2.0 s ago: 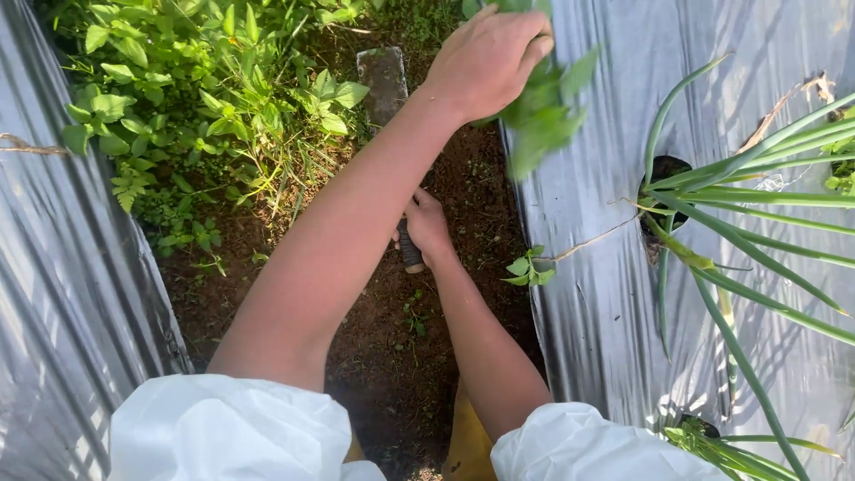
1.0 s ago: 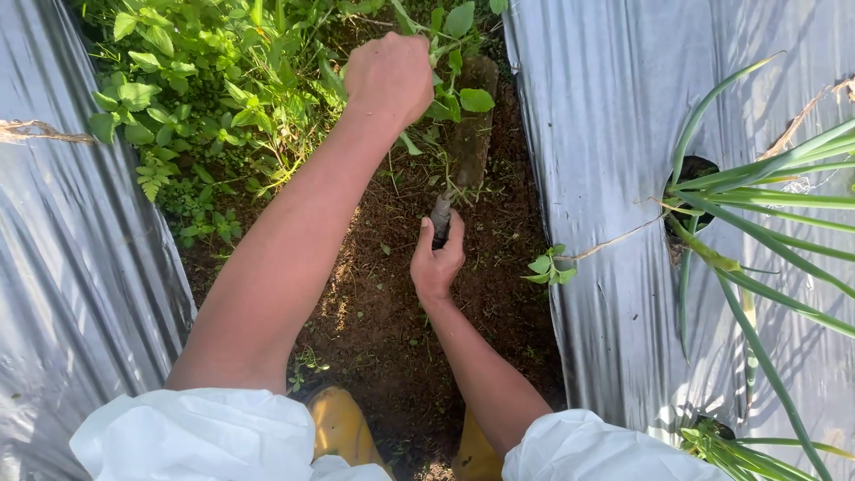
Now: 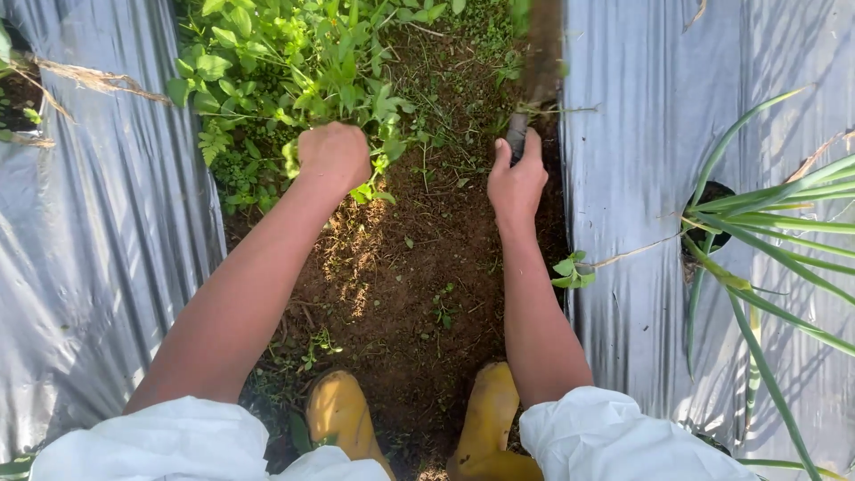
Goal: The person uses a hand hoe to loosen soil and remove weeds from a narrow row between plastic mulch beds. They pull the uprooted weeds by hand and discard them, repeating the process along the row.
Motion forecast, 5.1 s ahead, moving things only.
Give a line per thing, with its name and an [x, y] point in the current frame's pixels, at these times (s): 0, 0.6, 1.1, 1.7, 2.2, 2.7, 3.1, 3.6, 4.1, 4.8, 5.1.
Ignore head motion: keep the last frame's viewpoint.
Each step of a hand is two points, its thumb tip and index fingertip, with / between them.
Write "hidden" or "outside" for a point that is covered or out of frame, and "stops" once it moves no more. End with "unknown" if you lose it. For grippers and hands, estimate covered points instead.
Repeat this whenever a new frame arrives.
hand hoe with flat blade and dark handle: [534, 87] [511, 92] [511, 85] [509, 88] [494, 99] [484, 106] [501, 82] [485, 110] [455, 129] [448, 143] [448, 153]
bunch of broad-leaved weeds: [367, 154] [318, 201] [342, 218] stops
tuft of long grassy weeds: [341, 51] [341, 51] [341, 51] [341, 51] [329, 68] [309, 70] [303, 77] [310, 77] stops
left hand: [345, 161]/[338, 174] [294, 184]/[277, 179] [361, 166]/[316, 98] [357, 131]/[356, 104] [335, 111]/[340, 112] [312, 113]/[322, 116] [312, 115]/[317, 123] [314, 112]/[320, 120] [307, 111]/[314, 115] [307, 114]/[324, 118] [309, 120]/[324, 125]
right hand: [503, 142]/[531, 129] [478, 150]/[504, 137] [491, 140]/[516, 126] [484, 141]/[509, 125] [479, 144]/[486, 138] [473, 151]/[484, 147] [472, 141]/[492, 125] [473, 155]/[476, 145] [449, 170]/[446, 171] [445, 188]/[438, 185] [433, 191]/[424, 190]

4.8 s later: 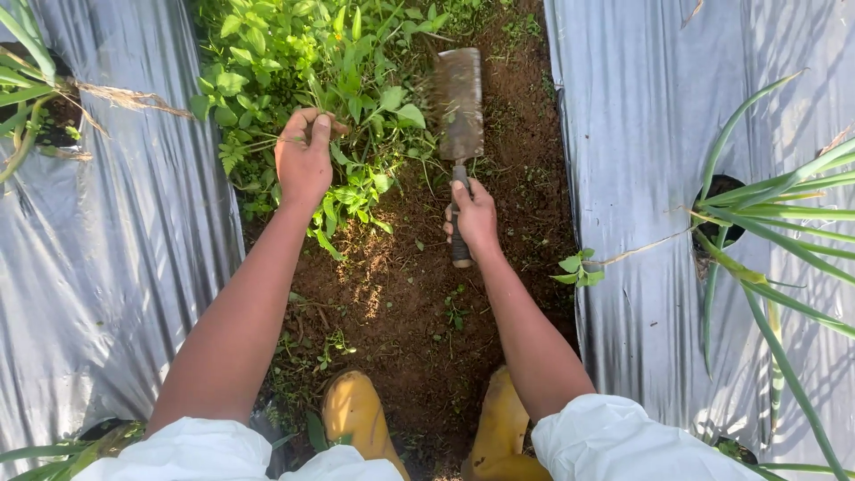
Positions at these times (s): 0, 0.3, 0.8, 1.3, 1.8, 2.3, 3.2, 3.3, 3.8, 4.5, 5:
hand hoe with flat blade and dark handle: [460, 140] [459, 150] [445, 133] [434, 140] [505, 147] [504, 133] [471, 148] [459, 153] [442, 130] [407, 144] [397, 156]
right hand: [457, 184]/[450, 183] [445, 188]/[437, 188] [439, 167]/[432, 168] [444, 175]/[436, 177] [476, 192]/[489, 183] [485, 186]/[499, 175] [461, 189]/[455, 188] [451, 192]/[444, 191] [429, 165]/[421, 163] [416, 169]/[407, 177] [404, 186]/[397, 192]

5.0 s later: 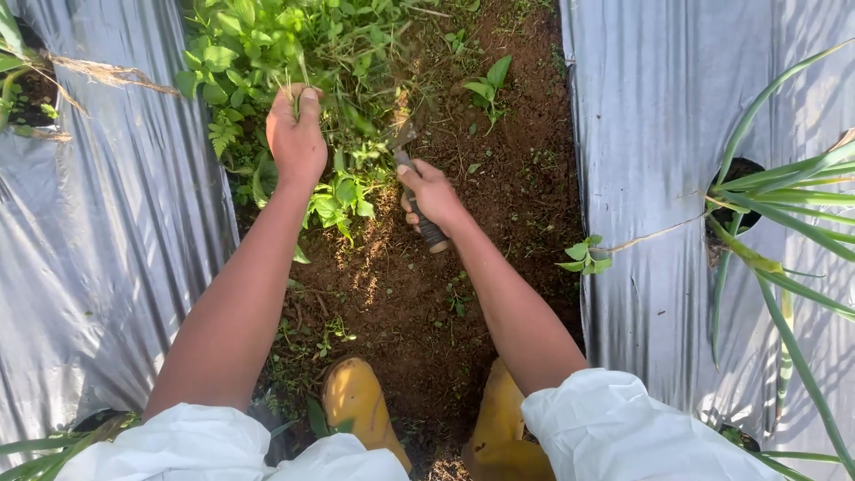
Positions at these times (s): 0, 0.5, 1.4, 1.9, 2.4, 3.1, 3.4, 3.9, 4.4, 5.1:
hand hoe with flat blade and dark handle: [398, 136] [419, 133] [380, 154] [394, 154] [414, 142] [410, 140] [407, 140] [381, 153] [403, 132] [376, 159]
bunch of broad-leaved weeds: [338, 202] [338, 202] [338, 202] [338, 202] [338, 202] [338, 202] [338, 202] [338, 202] [338, 202] [344, 263]
tuft of long grassy weeds: [318, 51] [350, 46] [338, 60] [384, 35] stops
left hand: [308, 90]/[318, 100] [304, 89]/[315, 99] [294, 93]/[306, 101] [311, 114]/[295, 90] [321, 146]/[303, 154] [327, 146]/[318, 161] [325, 143]/[314, 156] [329, 154]/[314, 164] [338, 163]/[313, 168] [351, 247]/[329, 259]
right hand: [405, 168]/[398, 174] [409, 170]/[404, 175] [397, 188]/[399, 197] [410, 184]/[415, 180] [414, 186]/[414, 183] [425, 180]/[429, 177] [421, 178]/[417, 181] [400, 184]/[406, 179] [409, 170]/[410, 168] [397, 187]/[396, 187]

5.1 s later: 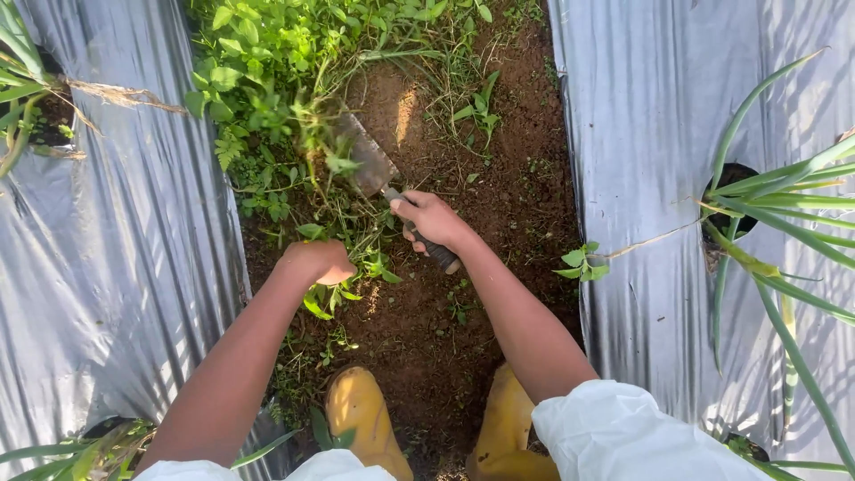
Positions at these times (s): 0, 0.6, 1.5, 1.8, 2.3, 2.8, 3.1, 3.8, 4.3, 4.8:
hand hoe with flat blade and dark handle: [375, 175] [476, 123] [405, 173] [385, 177] [364, 151] [389, 133] [387, 141] [328, 170] [347, 155] [343, 133]
bunch of broad-leaved weeds: [341, 278] [322, 301] stops
tuft of long grassy weeds: [387, 55] [411, 44] [357, 171] [351, 149] [359, 130] stops
left hand: [353, 261]/[331, 273] [371, 227]/[338, 175] [354, 210]/[345, 209] [347, 169]/[318, 141] [367, 181]/[357, 153] [362, 175]/[358, 155] [341, 175]/[338, 154] [318, 172]/[316, 154] [315, 174]/[311, 157] [317, 177]/[313, 160]
right hand: [396, 202]/[395, 202] [464, 172]/[468, 165] [425, 209]/[421, 198] [407, 204]/[404, 198] [374, 178]/[362, 192] [380, 171]/[370, 174] [376, 175]/[365, 180] [354, 182]/[348, 191] [358, 189]/[353, 191] [358, 157]/[355, 159]

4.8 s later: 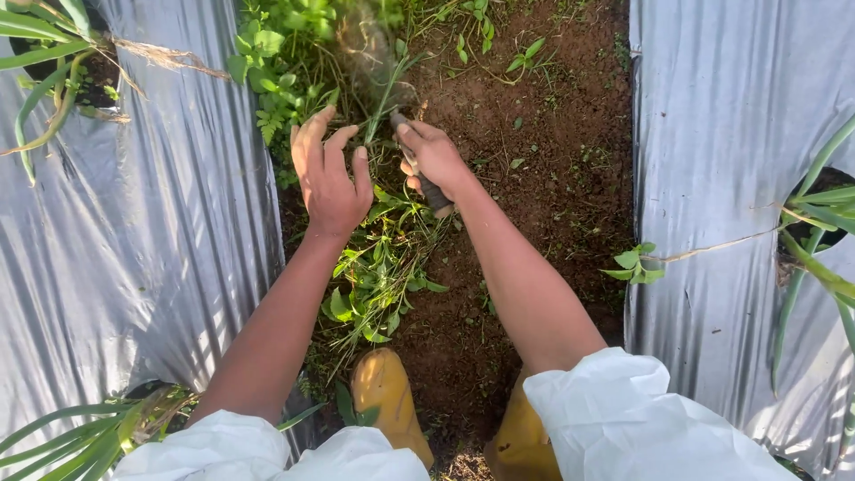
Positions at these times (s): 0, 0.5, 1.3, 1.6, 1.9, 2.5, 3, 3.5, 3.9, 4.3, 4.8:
hand hoe with flat blade and dark handle: [386, 102] [371, 140] [384, 170] [382, 184] [385, 191] [396, 129] [377, 171] [370, 173] [308, 162] [295, 151] [289, 167]
tuft of long grassy weeds: [385, 96] [373, 137] [377, 176] [378, 187] [381, 193] [386, 233] [386, 233] [386, 233] hidden hidden hidden
left hand: [360, 147]/[357, 129] [322, 143]/[310, 119] [225, 61]/[240, 51] [219, 61]/[244, 58] [223, 60]/[253, 66] [215, 56]/[248, 63] [214, 51]/[228, 39] [169, 36]/[188, 14] [118, 67]/[133, 19] [108, 67]/[132, 24] [105, 65]/[137, 31]
right hand: [400, 128]/[395, 130] [397, 161]/[389, 166] [418, 194]/[428, 204] [414, 203]/[418, 212] [423, 214]/[422, 221] [418, 175]/[409, 178] [409, 202]/[411, 209] [391, 213]/[385, 201] [344, 193]/[334, 173] [325, 177]/[312, 186] [322, 196]/[311, 198]

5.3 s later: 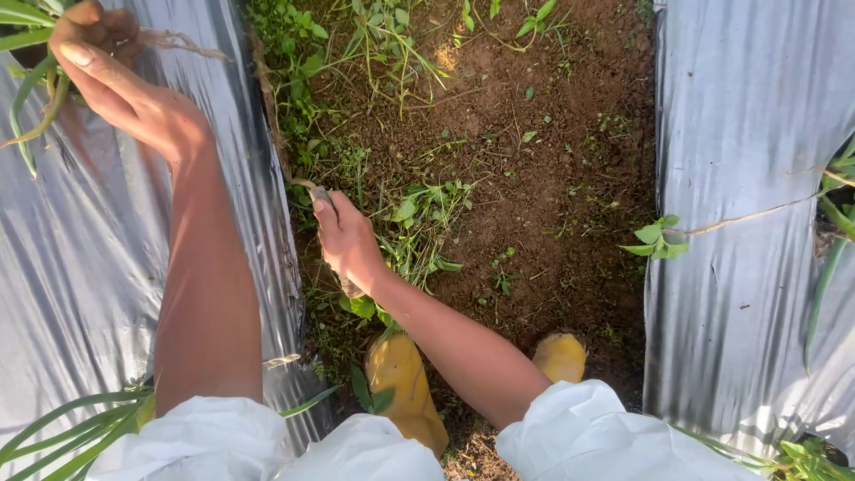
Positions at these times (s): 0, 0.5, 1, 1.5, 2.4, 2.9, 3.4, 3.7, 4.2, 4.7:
hand hoe with flat blade and dark handle: [287, 168] [289, 165] [290, 163] [308, 164] [360, 154] [479, 86] [403, 160] [396, 171] [404, 149] [421, 158]
left hand: [75, 65]/[107, 22] [75, 67]/[108, 24] [60, 72]/[94, 26] [85, 70]/[120, 30] [69, 73]/[98, 27] [89, 67]/[120, 25] [90, 67]/[123, 25] [94, 69]/[127, 27] [89, 63]/[116, 19] [93, 63]/[131, 28]
right hand: [321, 207]/[312, 216] [320, 197]/[315, 207] [325, 200]/[321, 199] [344, 206]/[340, 206] [377, 198]/[369, 193] [468, 122]/[475, 130] [423, 174]/[449, 183] [419, 183]/[437, 194] [425, 187]/[441, 195] [438, 174]/[449, 182]

